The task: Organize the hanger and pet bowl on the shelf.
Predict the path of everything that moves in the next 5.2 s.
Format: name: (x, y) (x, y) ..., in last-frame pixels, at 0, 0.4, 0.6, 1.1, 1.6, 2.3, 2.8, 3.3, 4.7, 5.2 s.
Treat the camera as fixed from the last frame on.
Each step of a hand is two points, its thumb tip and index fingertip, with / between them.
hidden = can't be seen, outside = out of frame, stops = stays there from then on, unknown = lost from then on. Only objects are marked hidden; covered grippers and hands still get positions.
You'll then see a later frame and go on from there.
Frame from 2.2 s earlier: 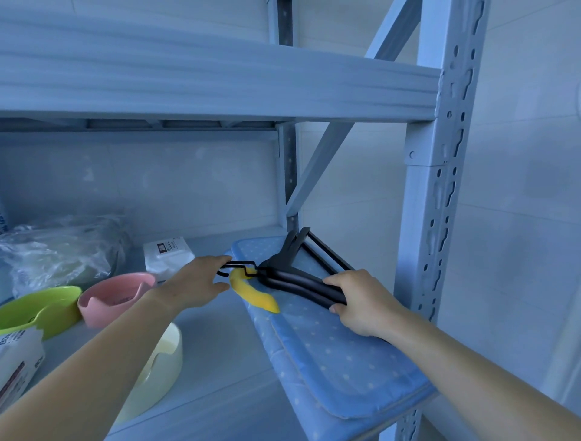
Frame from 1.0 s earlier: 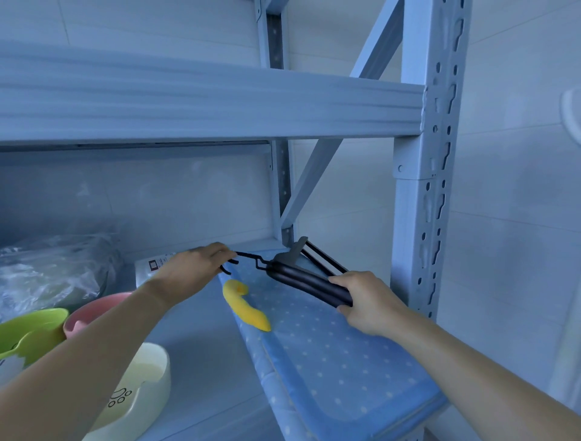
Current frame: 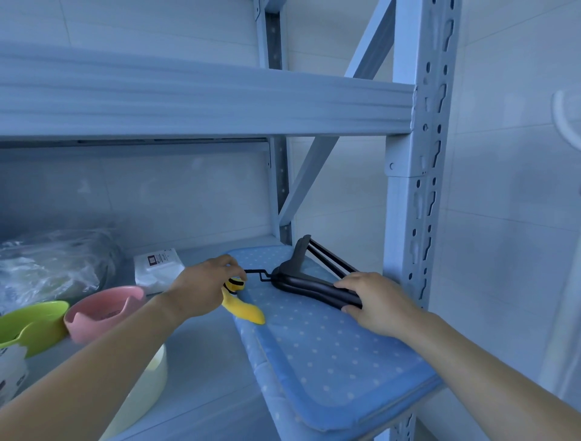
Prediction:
bunch of black hangers: (313, 282) (308, 279) (341, 275) stops
white wet wipes pack: (159, 268) (159, 268) (159, 268) (159, 268) (159, 268) (159, 268) (148, 270) (151, 270) (164, 257) (164, 254)
clear plastic bag of items: (56, 268) (56, 268) (56, 268) (56, 268) (56, 268) (56, 268) (56, 268) (67, 265) (104, 261) (101, 257)
left hand: (208, 283)/(245, 276) (212, 285)/(244, 273) (201, 289)/(224, 277) (117, 301)/(129, 291) (59, 304)/(72, 294) (83, 332)/(95, 326) (87, 316)/(99, 302) (66, 269)/(69, 241) (107, 255)/(111, 240) (109, 255)/(112, 238)
right hand: (340, 304)/(340, 291) (300, 297)/(292, 276) (267, 302)/(259, 283) (186, 295)/(181, 283) (123, 292)/(122, 282) (113, 309)/(122, 309) (145, 279)/(142, 269) (162, 279)/(141, 272) (174, 277)/(153, 264) (173, 276)/(156, 260)

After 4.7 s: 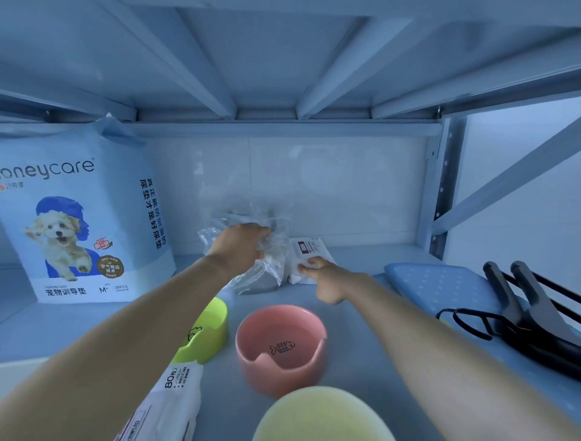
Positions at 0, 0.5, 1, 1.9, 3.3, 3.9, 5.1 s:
white Kojima wet wipes pack: (171, 407) (171, 407) (171, 407) (171, 407) (183, 402) (178, 363) (334, 236)
left hand: (262, 250)/(265, 232) (264, 250)/(266, 229) (265, 256)/(265, 212) (143, 427)/(160, 398) outside outside (270, 268)/(276, 226)
right hand: (326, 287)/(299, 265) (323, 285)/(301, 261) (325, 273)/(302, 255) (227, 433)/(213, 419) outside outside (357, 251)/(345, 224)

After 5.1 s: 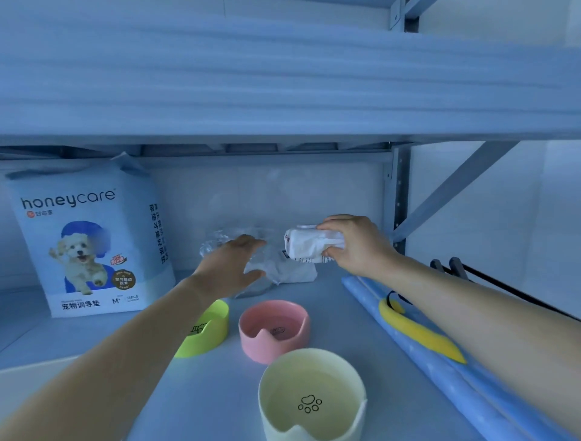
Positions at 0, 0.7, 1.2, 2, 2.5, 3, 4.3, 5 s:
white Kojima wet wipes pack: (311, 244) (298, 248) (288, 250) (291, 246) stops
lime green pet bowl: (205, 329) (205, 329) (205, 329) (205, 329) (205, 329) (203, 324) (249, 309) (250, 313)
pink pet bowl: (274, 331) (274, 331) (274, 331) (274, 331) (274, 331) (267, 332) (296, 296) (298, 300)
left hand: (263, 268)/(266, 237) (254, 279)/(258, 242) (249, 281)/(254, 243) (242, 277)/(257, 244) (230, 298)/(244, 286) (211, 333)/(215, 323) (271, 311)/(262, 312) (248, 321)/(255, 312)
right hand: (327, 251)/(318, 232) (310, 254)/(302, 239) (298, 260)/(292, 245) (302, 271)/(288, 257) (273, 291)/(267, 289) (249, 322)/(253, 326) (297, 302)/(296, 298) (308, 303)/(296, 299)

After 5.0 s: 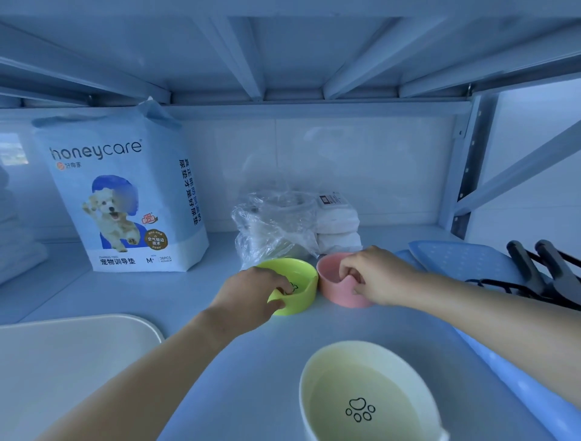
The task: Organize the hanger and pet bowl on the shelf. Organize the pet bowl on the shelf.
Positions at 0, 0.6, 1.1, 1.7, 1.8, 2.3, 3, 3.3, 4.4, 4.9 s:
pink pet bowl: (345, 280) (335, 288) stops
white pet bowl: hidden hidden outside outside outside outside outside outside (150, 430) (230, 396)
left hand: (285, 296)/(293, 286) (151, 322)/(158, 303) outside outside outside outside outside outside outside (212, 430)/(220, 411)
right hand: (354, 282)/(340, 277) (157, 328)/(159, 308) outside outside outside outside outside outside outside/(267, 387) outside

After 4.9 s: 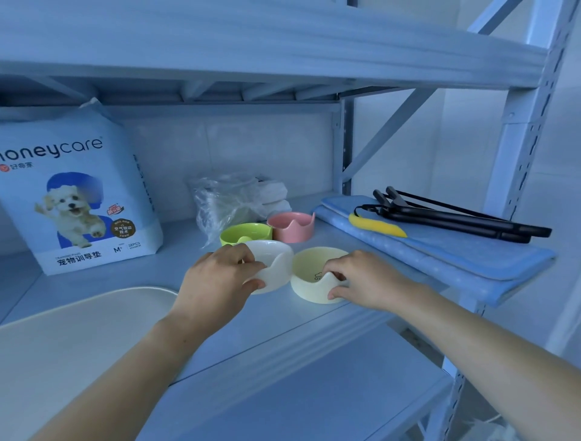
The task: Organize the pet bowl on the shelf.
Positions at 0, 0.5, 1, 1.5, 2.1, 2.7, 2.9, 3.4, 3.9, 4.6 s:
cream pet bowl with paw print: (320, 274) (305, 241) (299, 202) (293, 196) (289, 199) (298, 199) (304, 196) (312, 186) stops
white pet bowl: (264, 265) (254, 235) (244, 216) (249, 213) (252, 214) (255, 221) (256, 220) (250, 215) stops
left hand: (255, 290)/(260, 275) (244, 258)/(249, 245) (238, 231)/(240, 222) (244, 234)/(246, 221) (251, 228)/(250, 223) (252, 231)/(254, 220) (254, 229)/(256, 218) (254, 233)/(255, 223) (256, 242)/(250, 215) (252, 238)/(248, 226)
right hand: (326, 294)/(328, 279) (313, 256)/(313, 246) (307, 216)/(307, 208) (297, 211)/(296, 205) (290, 215)/(283, 205) (289, 214)/(287, 198) (278, 218)/(275, 201) (268, 225)/(267, 215) (271, 231)/(273, 219) (265, 231)/(262, 216)

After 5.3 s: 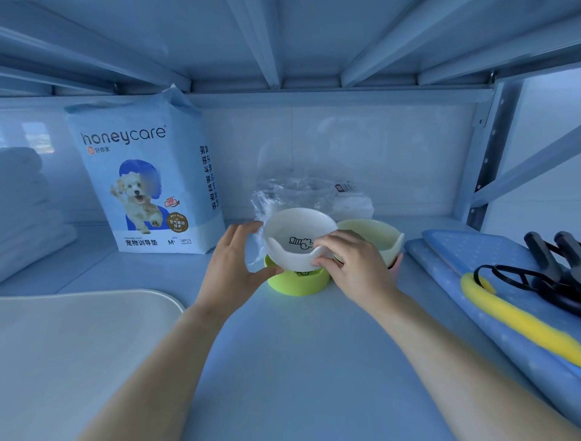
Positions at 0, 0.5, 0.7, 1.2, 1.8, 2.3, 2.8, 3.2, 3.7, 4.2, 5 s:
pink pet bowl: (395, 267) (395, 267) (395, 267) (395, 267) (395, 267) (395, 267) (395, 267) (350, 269) (344, 270) (384, 275) (384, 275)
white pet bowl: (300, 238) (309, 226) (313, 226) (308, 229) (294, 251) stops
left hand: (282, 269)/(262, 225) (287, 279)/(285, 268) (287, 274)/(290, 265) (276, 274)/(276, 261) (281, 281)/(281, 252) (280, 285)/(274, 245) (288, 277)/(282, 230) (289, 296)/(315, 262) (288, 292)/(315, 259) (275, 252)/(274, 225) (134, 243)/(136, 230)
right hand: (315, 272)/(317, 255) (326, 250)/(323, 239) (330, 250)/(328, 238) (324, 249)/(318, 239) (308, 275)/(303, 259) (308, 274)/(305, 259) (321, 266)/(318, 243) (343, 267)/(337, 234) (348, 284)/(335, 247) (318, 268)/(313, 247) (185, 236)/(191, 213)

